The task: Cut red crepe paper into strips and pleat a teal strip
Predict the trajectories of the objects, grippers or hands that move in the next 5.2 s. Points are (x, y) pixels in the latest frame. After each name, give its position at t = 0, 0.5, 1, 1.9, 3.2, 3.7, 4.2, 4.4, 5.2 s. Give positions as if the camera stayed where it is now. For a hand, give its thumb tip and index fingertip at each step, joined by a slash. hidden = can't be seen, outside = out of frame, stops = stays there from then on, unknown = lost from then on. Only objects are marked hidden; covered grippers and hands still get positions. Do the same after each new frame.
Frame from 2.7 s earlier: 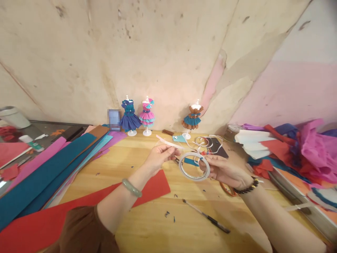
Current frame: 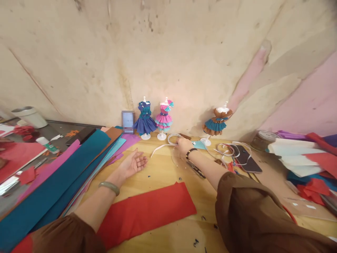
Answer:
red crepe paper strip: (126, 216) (126, 216) (126, 216) (108, 242) (155, 216) (162, 187) (152, 217) (160, 180) (169, 161)
small black thread snips: (196, 169) (196, 169) (196, 169) (212, 168) stops
left hand: (139, 151)/(143, 154) (141, 161)/(141, 160) unknown
right hand: (174, 145)/(176, 141) (179, 147)/(180, 144) (204, 169)/(202, 169) (210, 169)/(208, 166) (229, 209)/(228, 206) (217, 192)/(214, 191) (221, 225)/(223, 225) (213, 186)/(213, 186) (227, 173)/(225, 171)

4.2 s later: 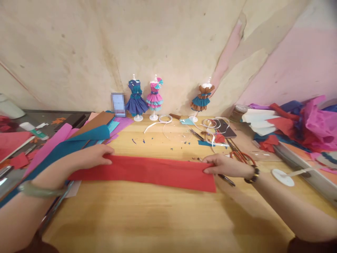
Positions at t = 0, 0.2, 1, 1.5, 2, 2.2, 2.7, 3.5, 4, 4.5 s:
red crepe paper strip: (150, 171) (154, 148) (162, 133) (158, 144) (156, 144) (147, 158) (147, 161) (151, 161) stops
left hand: (112, 161)/(107, 164) (126, 143)/(126, 144) (132, 129)/(133, 129) (128, 135)/(130, 135) (119, 140)/(124, 139) (111, 154)/(120, 155) (139, 156)/(143, 154) (148, 157)/(141, 145) (147, 157)/(139, 145) (130, 151)/(131, 143)
right hand: (204, 170)/(205, 172) (198, 149)/(199, 149) (208, 137)/(207, 137) (199, 147)/(201, 149) (211, 155)/(207, 152) (203, 176)/(198, 172) (192, 177)/(189, 178) (193, 163)/(192, 157) (196, 161)/(193, 158) (198, 163)/(198, 166)

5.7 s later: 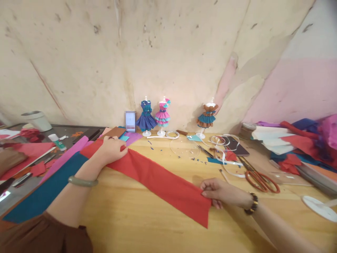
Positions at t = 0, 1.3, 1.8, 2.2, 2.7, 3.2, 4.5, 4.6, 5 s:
red crepe paper strip: (147, 174) (140, 172) (139, 169) (139, 166) (128, 63) (163, 180) (171, 189) (170, 185) (170, 185)
left hand: (126, 148)/(123, 151) (141, 163)/(136, 154) (120, 162)/(130, 155) (118, 161)/(126, 154) (126, 147)/(127, 142) (173, 196)/(171, 189) (167, 188)/(167, 179) (168, 191)/(167, 178) (165, 191)/(164, 175)
right hand: (200, 194)/(203, 194) (169, 190)/(172, 195) (168, 184)/(172, 191) (174, 165)/(172, 170) unknown

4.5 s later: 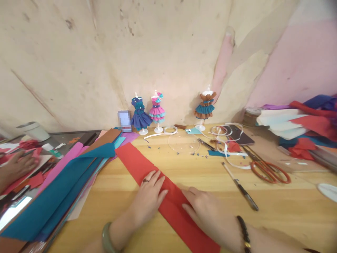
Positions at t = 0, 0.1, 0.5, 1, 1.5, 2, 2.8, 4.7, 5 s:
small black thread snips: (206, 145) (206, 145) (206, 145) (206, 145) (206, 145) (206, 145) (203, 136) (175, 166) (173, 167)
left hand: (165, 188)/(165, 178) (167, 191)/(165, 177) (163, 191)/(162, 174) (135, 155)/(133, 149) (143, 158)/(140, 148) (155, 169)/(154, 158) (148, 166)/(157, 162) (147, 163)/(151, 154) (147, 165)/(152, 158)
right hand: (188, 203)/(181, 197) (189, 205)/(183, 199) (186, 239)/(176, 224) (178, 238)/(174, 214) (206, 210)/(187, 197) (254, 159)/(250, 159) (207, 140)/(202, 140) (169, 171)/(175, 177) (169, 175)/(175, 179)

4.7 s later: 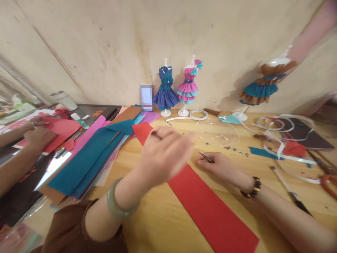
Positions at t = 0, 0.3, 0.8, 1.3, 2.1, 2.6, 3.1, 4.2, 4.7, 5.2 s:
red crepe paper strip: (185, 184) (185, 184) (180, 177) (186, 173) (189, 178) (189, 174) (189, 173) (189, 174) stops
small black thread snips: (207, 157) (206, 158) (202, 165) (211, 170) (218, 172) (203, 165) (202, 165) (200, 164) (197, 164) (197, 163)
left hand: (177, 151)/(184, 140) (167, 148)/(174, 142) (165, 150)/(171, 151) (164, 145)/(169, 143) (182, 164)/(178, 164) (182, 162)/(179, 162) stops
right hand: (196, 161)/(201, 168) (195, 165)/(202, 170) (192, 170)/(190, 171) (201, 173)/(215, 181) (207, 181)/(212, 186) (203, 164)/(198, 171) (204, 166)/(202, 174) (200, 164)/(202, 175) (198, 164)/(196, 172) (198, 164)/(198, 173)

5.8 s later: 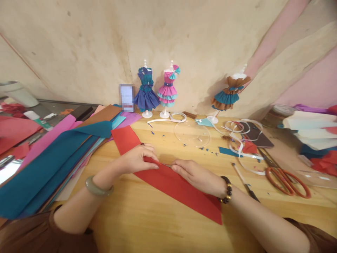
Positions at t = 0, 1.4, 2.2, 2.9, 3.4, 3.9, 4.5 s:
small black thread snips: (170, 166) (167, 165) (166, 165) (177, 168) (186, 167) (183, 167) (174, 164)
left hand: (160, 168)/(159, 167) (161, 169)/(159, 167) (161, 170)/(164, 159) (160, 167)/(163, 145) (154, 161)/(150, 154) (154, 168)/(142, 167) (160, 167)/(152, 169)
right hand: (171, 166)/(174, 176) (169, 165)/(173, 174) (167, 165)/(168, 173) (170, 174)/(174, 176) (182, 174)/(184, 173) (176, 170)/(183, 174) (172, 165)/(170, 167)

